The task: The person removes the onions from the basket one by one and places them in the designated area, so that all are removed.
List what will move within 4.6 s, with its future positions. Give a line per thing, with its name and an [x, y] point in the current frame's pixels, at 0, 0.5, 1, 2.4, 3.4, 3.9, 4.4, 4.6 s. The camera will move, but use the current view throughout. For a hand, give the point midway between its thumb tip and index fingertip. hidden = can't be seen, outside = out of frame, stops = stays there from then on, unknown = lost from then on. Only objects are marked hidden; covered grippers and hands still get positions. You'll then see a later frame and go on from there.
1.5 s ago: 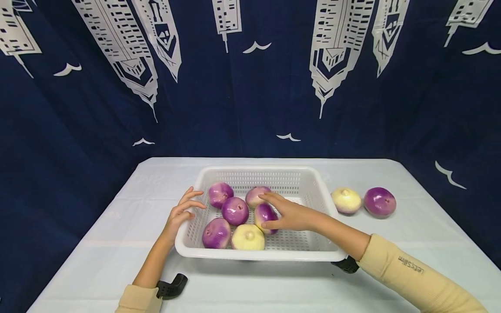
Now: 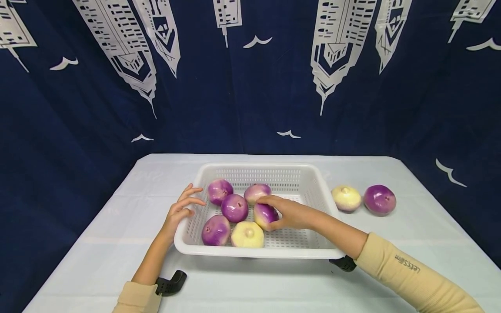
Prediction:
purple onion: [266, 217] [268, 217] [268, 216] [270, 202] [280, 193] [303, 184] [339, 180] [358, 177]
right hand: [267, 215] [268, 217] [268, 215] [271, 204] [283, 199] [305, 190] [340, 186] [358, 183]

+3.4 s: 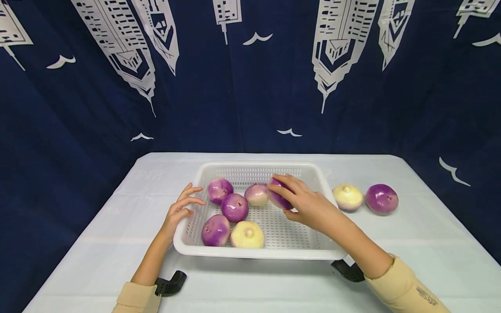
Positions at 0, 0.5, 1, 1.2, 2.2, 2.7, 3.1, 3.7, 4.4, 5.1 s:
purple onion: [281, 193] [303, 185] [341, 181] [360, 178] [409, 188] [411, 195] [410, 197] stops
right hand: [283, 199] [306, 190] [342, 186] [360, 183] [406, 186] [408, 193] [406, 195] [404, 195] [398, 187] [372, 176]

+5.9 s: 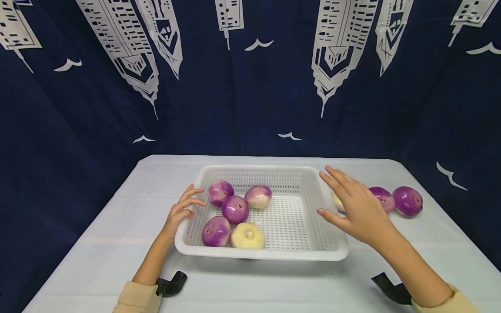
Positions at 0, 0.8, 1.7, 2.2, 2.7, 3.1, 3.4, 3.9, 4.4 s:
right hand: [325, 192] [277, 210] [249, 228] [246, 230] [248, 233] [249, 236] [248, 238] [249, 237] [249, 232]

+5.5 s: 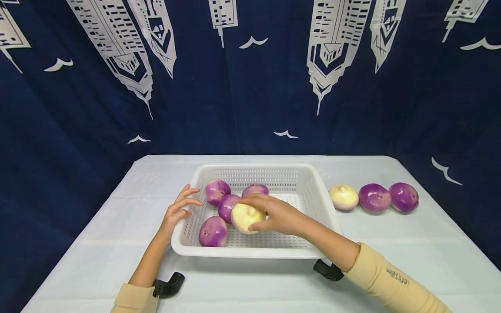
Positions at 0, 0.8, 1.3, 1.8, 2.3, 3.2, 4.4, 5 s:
pale yellow and purple onion: [248, 217] [252, 196] [259, 187] [275, 186] [295, 187] [343, 197] [356, 224] [355, 227]
right hand: [250, 215] [256, 194] [265, 185] [282, 183] [303, 185] [352, 195] [361, 217] [358, 220]

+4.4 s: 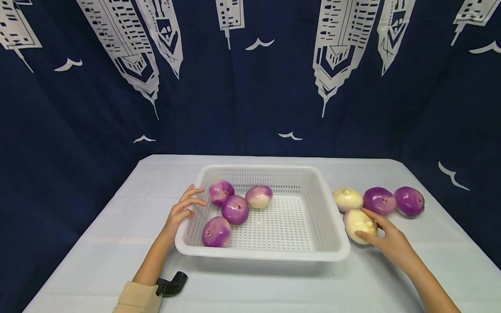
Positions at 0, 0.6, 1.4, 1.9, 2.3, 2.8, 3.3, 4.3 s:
right hand: [365, 220] [362, 223] [366, 219] [372, 209] [379, 201] [367, 191] [341, 178] [303, 155]

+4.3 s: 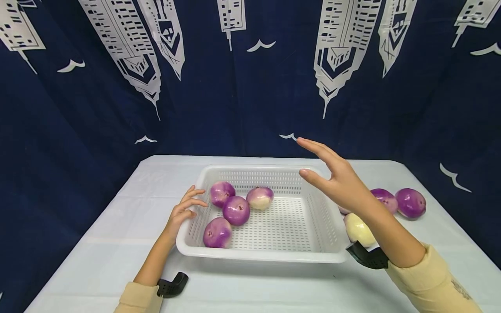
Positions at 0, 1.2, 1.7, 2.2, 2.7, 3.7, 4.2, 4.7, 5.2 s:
right hand: [304, 156] [268, 168] [262, 178] [261, 185] [260, 190] [259, 199] [260, 200] [259, 197] [258, 191]

